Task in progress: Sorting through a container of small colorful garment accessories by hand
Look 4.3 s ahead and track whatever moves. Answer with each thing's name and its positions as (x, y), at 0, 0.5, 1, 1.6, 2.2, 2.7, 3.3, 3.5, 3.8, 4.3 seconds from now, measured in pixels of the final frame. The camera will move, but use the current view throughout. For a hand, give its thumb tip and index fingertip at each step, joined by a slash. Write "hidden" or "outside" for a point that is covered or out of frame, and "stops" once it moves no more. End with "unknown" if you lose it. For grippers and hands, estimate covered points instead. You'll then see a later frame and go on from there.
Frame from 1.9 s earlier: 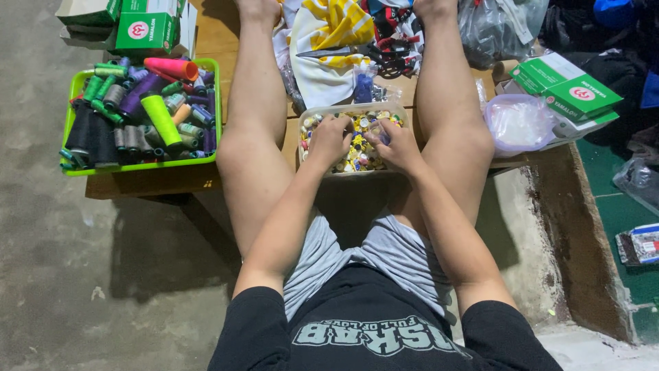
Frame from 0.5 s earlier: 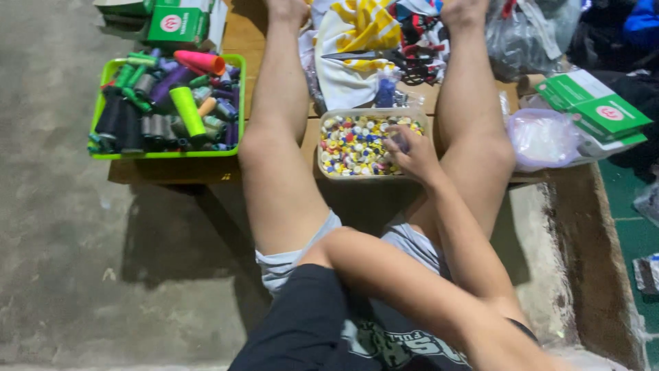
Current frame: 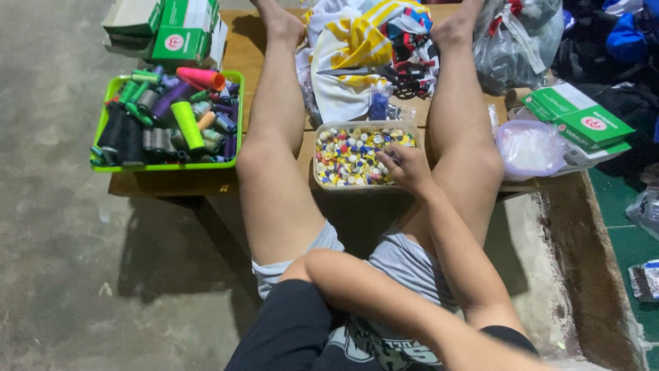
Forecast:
small clear plastic bag of purple-blue buttons: (392, 157) (406, 147) (400, 148) (396, 149) (391, 152) (382, 152) (382, 155) stops
left hand: outside (358, 160)/(358, 152) (354, 157)/(355, 150) (356, 142)/(356, 129) (370, 157)/(366, 150) (369, 154)/(368, 148) (374, 150)/(379, 136) (375, 152)/(383, 136) (377, 154)/(383, 133) (378, 154)/(377, 150)
right hand: (379, 157)/(381, 155) (392, 146)/(400, 144) (386, 148)/(394, 145) (385, 150)/(388, 146) (380, 154)/(384, 147) (374, 159)/(381, 151) (371, 163)/(379, 154) stops

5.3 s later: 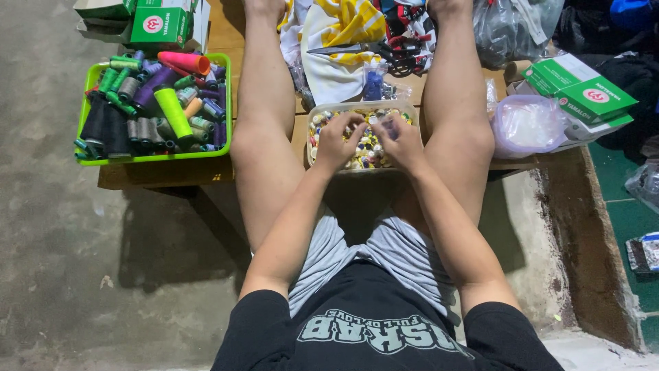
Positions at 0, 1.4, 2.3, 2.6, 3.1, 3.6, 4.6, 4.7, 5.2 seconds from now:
left hand: (370, 129)/(369, 125) (344, 121)/(348, 109) (363, 129)/(363, 127) (361, 115)/(362, 116) (362, 118)/(361, 117) (369, 120)/(367, 116) (362, 151)/(361, 139) (362, 147)/(362, 139) (359, 120)/(363, 114)

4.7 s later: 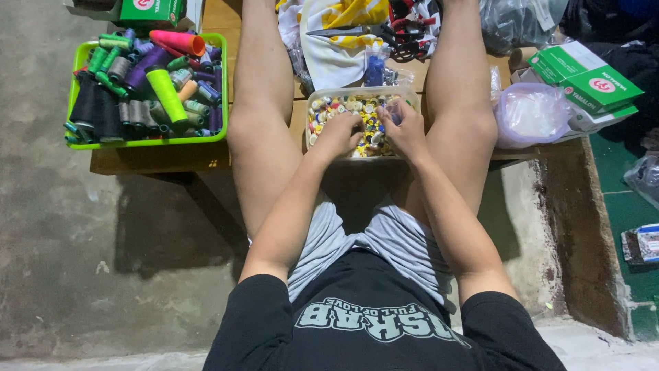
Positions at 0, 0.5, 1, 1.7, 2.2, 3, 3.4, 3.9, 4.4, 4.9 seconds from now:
small clear plastic bag of purple-blue buttons: (392, 113) (390, 116) (390, 116) (388, 117) (378, 130) (385, 130) (385, 118) (370, 117) (375, 117) (376, 125)
left hand: (362, 136)/(362, 127) (359, 107)/(363, 101) (348, 100)/(360, 92) (358, 120)/(366, 105) (375, 134)/(376, 100) (386, 136)/(391, 107) (362, 111)/(359, 98) (357, 122)/(366, 98) (362, 122)/(366, 105) (365, 116)/(372, 107)
right hand: (376, 111)/(384, 113) (375, 112)/(382, 114) (374, 114)/(382, 116) (371, 118)/(377, 114) (361, 135)/(363, 137) (365, 145)/(375, 144) (366, 123)/(374, 111) (365, 119)/(364, 106) (368, 116)/(371, 105) (367, 130)/(367, 116)

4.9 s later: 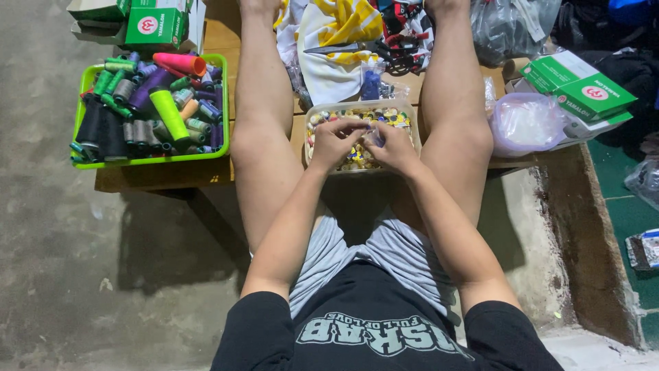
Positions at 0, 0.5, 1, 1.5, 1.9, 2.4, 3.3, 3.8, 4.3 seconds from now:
small clear plastic bag of purple-blue buttons: (374, 136) (375, 137) (383, 129) (386, 129) (384, 128) (386, 129) (379, 146) (396, 134) (397, 125)
left hand: (363, 128)/(369, 119) (369, 132)/(370, 131) (346, 151)/(339, 134) (363, 144)/(367, 128) (350, 115)/(338, 148) (341, 115)/(336, 92) (379, 150)/(393, 109) (370, 162)/(372, 112) (344, 145)/(346, 136)
right hand: (365, 141)/(365, 128) (367, 142)/(370, 133) (369, 130)/(374, 127) (371, 131)/(374, 125) (368, 129)/(374, 125) (366, 132)/(371, 127) (357, 163)/(361, 148) (368, 141)/(381, 141) (373, 123)/(388, 121)

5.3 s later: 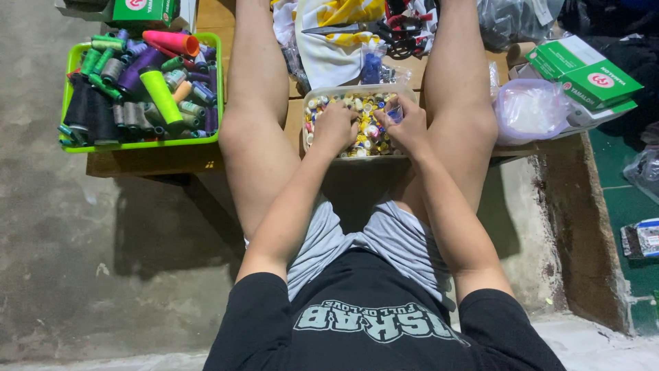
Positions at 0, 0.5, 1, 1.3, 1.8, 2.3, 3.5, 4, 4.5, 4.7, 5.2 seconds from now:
small clear plastic bag of purple-blue buttons: (393, 111) (392, 113) (384, 118) (378, 125) (377, 127) (383, 120) stops
left hand: (356, 124)/(354, 122) (354, 106)/(354, 99) (353, 102)/(353, 98) (370, 119)/(372, 112) (375, 123)/(378, 125) (371, 114)/(373, 109) (334, 108)/(339, 103) (350, 117)/(349, 113) (351, 119)/(347, 117) (350, 106)/(349, 100) (356, 115)/(355, 107)
right hand: (374, 111)/(385, 110) (374, 111)/(385, 110) (365, 127)/(377, 115) (371, 134)/(372, 115) (372, 137)/(372, 117) (371, 127)/(375, 115) (370, 112)/(381, 111) (371, 114)/(381, 111) stops

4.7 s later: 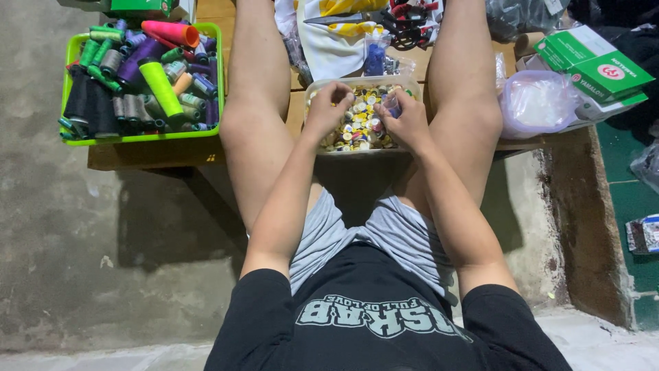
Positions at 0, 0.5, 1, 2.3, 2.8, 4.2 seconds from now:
small clear plastic bag of purple-blue buttons: (392, 106) (388, 108) (385, 111) (381, 119) (390, 108) (388, 109)
left hand: (353, 98)/(352, 92) (359, 107)/(358, 99) (362, 109)/(361, 100) (380, 126)/(381, 118) (363, 130)/(361, 119) (349, 115)/(341, 110)
right hand: (375, 107)/(385, 104) (373, 110)/(382, 105) (372, 115)/(379, 109) (374, 127)/(375, 114) (374, 105)/(384, 106) (373, 109)/(381, 108)

